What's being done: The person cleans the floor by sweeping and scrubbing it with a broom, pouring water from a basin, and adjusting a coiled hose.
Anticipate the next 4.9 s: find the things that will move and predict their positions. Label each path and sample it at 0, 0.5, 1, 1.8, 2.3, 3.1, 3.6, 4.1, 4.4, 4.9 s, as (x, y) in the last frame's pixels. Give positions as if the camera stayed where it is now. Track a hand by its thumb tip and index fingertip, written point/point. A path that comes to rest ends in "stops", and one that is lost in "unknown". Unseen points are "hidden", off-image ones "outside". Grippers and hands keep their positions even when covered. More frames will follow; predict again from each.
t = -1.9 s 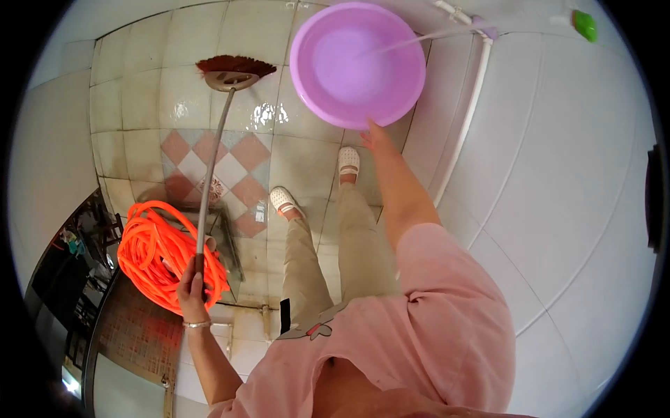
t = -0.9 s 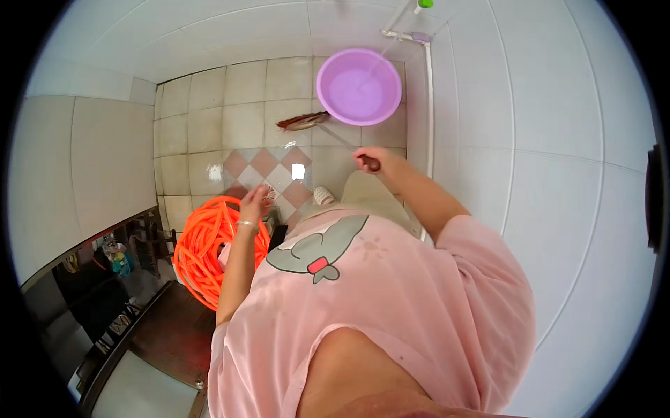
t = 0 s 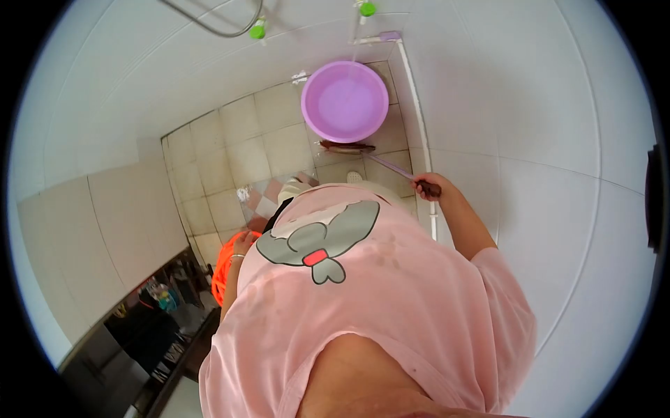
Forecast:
broom with brown bristles and metal handle: (377, 160) (388, 177) (353, 181) (339, 246) (300, 266) (265, 230) (253, 222) (293, 254) (259, 230) (265, 237)
left hand: (251, 236)/(251, 234) (222, 135)/(224, 134) (211, 94)/(213, 94) (222, 104)/(227, 99) (279, 122)/(285, 118) (291, 86)/(295, 86) (289, 147)/(299, 144) (274, 132)/(282, 128) (253, 110)/(260, 106) (264, 127)/(272, 123)
right hand: (413, 180)/(417, 183) (388, 246)/(393, 244) (323, 225)/(324, 222) (299, 260)/(298, 259) (258, 259)/(258, 256) (221, 211)/(221, 207) (202, 201)/(203, 199) (254, 237)/(252, 233) (211, 221)/(213, 222) (215, 230)/(216, 231)

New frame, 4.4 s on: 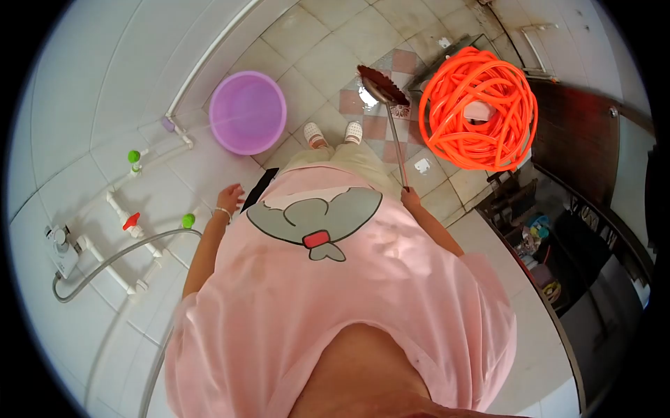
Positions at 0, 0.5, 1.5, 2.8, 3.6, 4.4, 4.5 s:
broom with brown bristles and metal handle: (394, 127) (397, 117) (396, 76) (439, 24) (459, 17) (487, 21) (478, 21)
left hand: (240, 189)/(240, 185) (239, 171)/(240, 166) (242, 166)/(241, 162) (219, 29)/(222, 29) outside outside outside
right hand: (404, 189)/(407, 186) (412, 181)/(416, 179) (415, 145)/(415, 136) (421, 71)/(422, 71) (438, 50)/(438, 52) (463, 51)/(457, 60) (446, 66)/(439, 75)

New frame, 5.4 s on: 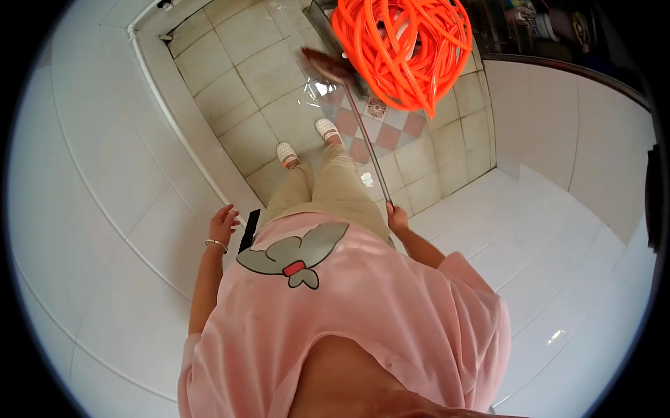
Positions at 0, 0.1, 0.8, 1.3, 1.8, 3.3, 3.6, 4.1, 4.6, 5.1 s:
broom with brown bristles and metal handle: (355, 112) (366, 133) (315, 38) (335, 101) (309, 42) (261, 52) (264, 67) outside outside outside
left hand: (232, 212)/(232, 206) (233, 212)/(233, 205) (237, 215)/(237, 210) (238, 227)/(239, 222) (228, 222)/(228, 217) (251, 141)/(257, 147) (263, 137)/(275, 153) (270, 28)/(275, 43) outside/(282, 5) outside
right hand: (387, 204)/(391, 212) (385, 208)/(388, 218) (335, 91)/(339, 101) (365, 177)/(371, 183) (342, 111)/(343, 117) (264, 124)/(267, 136) (265, 139)/(272, 145) (267, 30)/(267, 42) outside/(274, 6) outside

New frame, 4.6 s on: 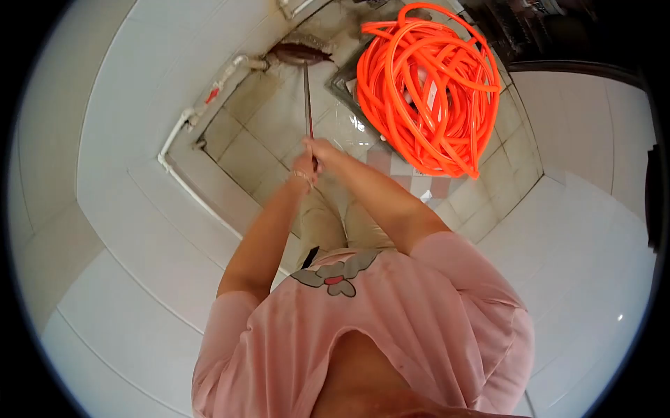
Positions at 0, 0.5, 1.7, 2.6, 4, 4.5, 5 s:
broom with brown bristles and metal handle: (307, 92) (293, 68) (347, 10) (298, 36) (285, 66) (303, 71) (308, 158)
left hand: (309, 148)/(316, 167) (271, 116)/(271, 138) (314, 52)/(315, 62) (243, 96)/(237, 112) (226, 121)/(225, 124) (233, 86)/(226, 93) (234, 152)/(237, 152)
right hand: (305, 145)/(306, 156) (273, 114)/(268, 128) (313, 44)/(308, 56) (255, 89)/(256, 92) (246, 113)/(240, 122) (269, 135)/(262, 137) (273, 157)/(258, 162)

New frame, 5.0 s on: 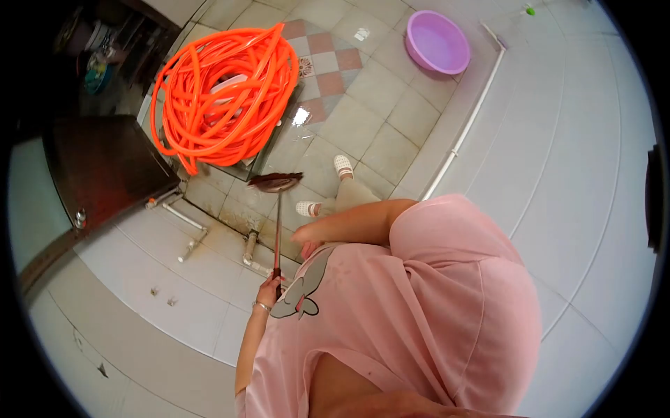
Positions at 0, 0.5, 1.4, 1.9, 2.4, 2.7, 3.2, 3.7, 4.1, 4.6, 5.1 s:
broom with brown bristles and metal handle: (278, 217) (387, 113) (400, 125) (439, 99) (443, 23) (435, 61) outside outside outside outside outside
left hand: (278, 278)/(281, 274) (361, 159)/(360, 166) (237, 162)/(234, 163) (311, 94)/(302, 98) (377, 44)/(367, 47) (342, 65)/(330, 72) outside outside outside outside outside
right hand: (289, 240)/(299, 249) (371, 148)/(373, 156) (423, 177)/(420, 178) (466, 151)/(462, 152) (468, 73)/(467, 77) (473, 115)/(470, 115) (440, 18)/(437, 20) outside (455, 1)/(452, 2) outside outside

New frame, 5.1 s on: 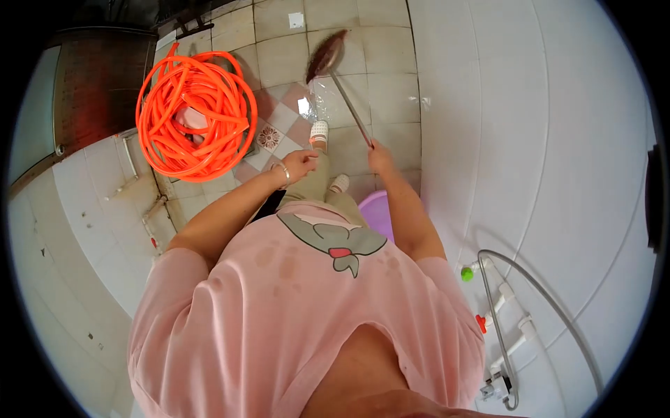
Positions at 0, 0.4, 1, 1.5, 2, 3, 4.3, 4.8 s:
broom with brown bristles and metal handle: (343, 92) (345, 108) (362, 47) (415, 43) (418, 49) outside outside outside
left hand: (315, 161)/(315, 155) (358, 159)/(351, 169) (349, 108)/(344, 127) (391, 94)/(387, 97) (349, 84)/(342, 87) (271, 41)/(272, 48) (326, 71)/(330, 80) (333, 89)/(336, 96)
right hand: (370, 150)/(373, 143) (366, 181)/(369, 186) (348, 113)/(339, 119) (431, 107)/(426, 115) (435, 110)/(430, 117) (382, 7)/(388, 19) outside outside

